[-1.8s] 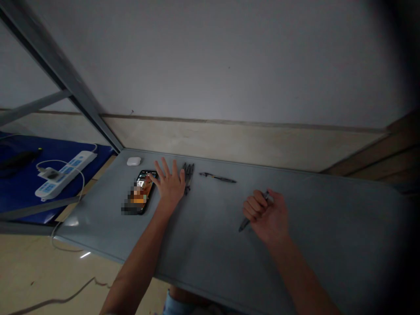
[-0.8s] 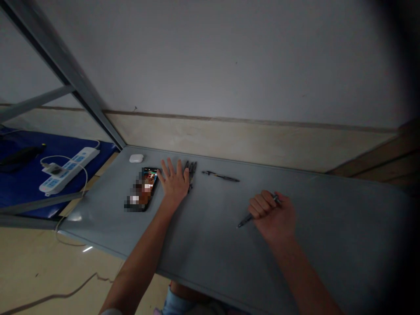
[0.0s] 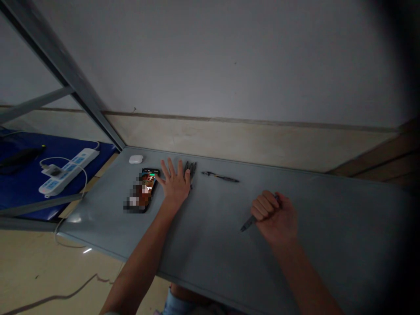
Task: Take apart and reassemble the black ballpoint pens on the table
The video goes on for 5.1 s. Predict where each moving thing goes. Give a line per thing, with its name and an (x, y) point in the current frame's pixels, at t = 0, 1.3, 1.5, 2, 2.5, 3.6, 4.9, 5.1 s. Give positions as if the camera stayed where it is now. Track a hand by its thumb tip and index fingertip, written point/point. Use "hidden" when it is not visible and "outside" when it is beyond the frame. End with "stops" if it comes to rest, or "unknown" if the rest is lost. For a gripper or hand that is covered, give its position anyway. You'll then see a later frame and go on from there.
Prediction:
left hand: (188, 172)/(180, 161) (184, 170)/(177, 161) (184, 170)/(176, 160) (165, 180)/(157, 168) (140, 218)/(128, 206) (146, 210)/(133, 197) (145, 211)/(140, 195) (145, 210)/(140, 195)

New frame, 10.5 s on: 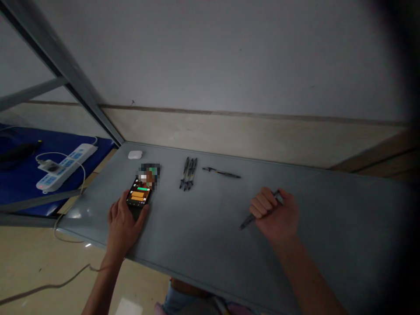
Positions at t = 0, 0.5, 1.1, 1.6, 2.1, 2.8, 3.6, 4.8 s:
black ballpoint pen: (259, 210) (258, 211) (257, 211) (256, 210) (256, 210) (258, 211) (263, 213) (206, 193)
left hand: (146, 206)/(128, 190) (146, 207)/(132, 193) (145, 206)/(132, 194) (144, 206)/(135, 195) (143, 206)/(134, 196) (144, 205)/(132, 193) (256, 235)/(259, 248) (188, 184)/(195, 189)
right hand: (277, 190)/(276, 204) (276, 190)/(275, 204) (274, 188)/(273, 205) (274, 188)/(273, 205) (273, 186)/(272, 205) (275, 187)/(276, 205) (273, 182)/(273, 203) (227, 201)/(230, 214)

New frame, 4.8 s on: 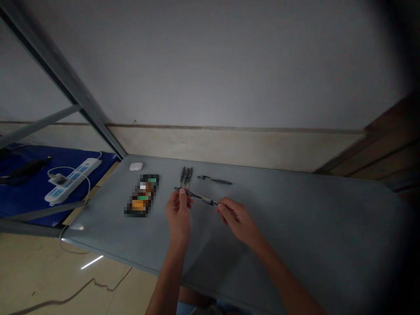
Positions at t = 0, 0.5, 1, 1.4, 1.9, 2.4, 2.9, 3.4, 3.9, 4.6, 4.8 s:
black ballpoint pen: (197, 196) (180, 175) (175, 179) (179, 179) stops
black ballpoint pen: (215, 180) (215, 180) (215, 180) (215, 181) (214, 184) (213, 190) (210, 198) (211, 200) (210, 201) (215, 200) (215, 200)
left hand: (183, 190)/(189, 195) (185, 186)/(188, 186) (173, 184)/(172, 186) (177, 184)/(174, 186) (177, 184)/(175, 187) (184, 183)/(178, 171) (205, 200)/(206, 196) (205, 199)/(205, 202) (203, 197)/(202, 207) (206, 201)/(206, 204) (204, 201)/(206, 204)
right hand: (218, 204)/(221, 216) (212, 211)/(210, 215) (226, 198)/(224, 192) (223, 200)/(221, 186) (223, 195)/(220, 184) (222, 195)/(220, 193) (218, 200)/(213, 196) (218, 203)/(213, 201) (221, 204)/(213, 200) (221, 199)/(219, 198) (220, 200)/(218, 198)

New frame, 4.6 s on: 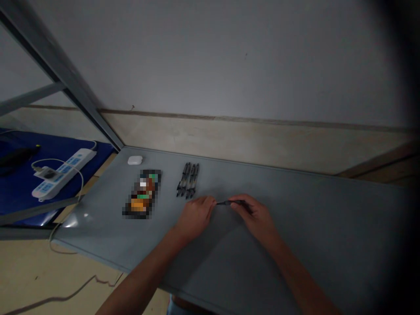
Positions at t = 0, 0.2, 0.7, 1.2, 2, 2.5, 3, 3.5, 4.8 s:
black ballpoint pen: (225, 203) (224, 203) (225, 207) (225, 208) (226, 208) (225, 208) (225, 208) (228, 203) (245, 202)
left hand: (214, 204)/(214, 206) (212, 204)/(213, 206) (223, 213)/(217, 209) (222, 213)/(213, 211) (221, 215)/(219, 208) (221, 212)/(215, 209) (222, 212)/(215, 210) (220, 205)/(206, 213) (223, 212)/(209, 217)
right hand: (232, 203)/(229, 200) (231, 204)/(228, 201) (228, 208)/(225, 205) (229, 209)/(225, 209) (227, 210)/(221, 205) (227, 210)/(221, 204) (230, 207)/(223, 208) (241, 200)/(235, 198) (238, 202)/(233, 209)

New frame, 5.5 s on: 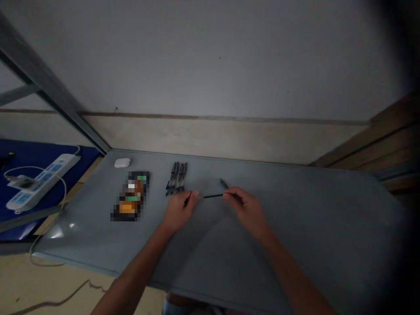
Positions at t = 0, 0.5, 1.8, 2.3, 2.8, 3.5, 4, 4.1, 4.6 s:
black pen grip section: (187, 200) (184, 199) (184, 199) (176, 193) (177, 195) (178, 197) (185, 201) stops
left hand: (198, 193)/(192, 207) (193, 188)/(193, 203) (193, 190)/(189, 204) (185, 187)/(185, 180) (156, 188)/(154, 170) (184, 187)/(188, 182) (195, 192)/(192, 206) stops
right hand: (224, 194)/(222, 196) (224, 195)/(222, 196) (222, 196)/(219, 198) (226, 191)/(224, 201) (228, 191)/(226, 202) (226, 192)/(225, 204) (222, 197)/(220, 204) stops

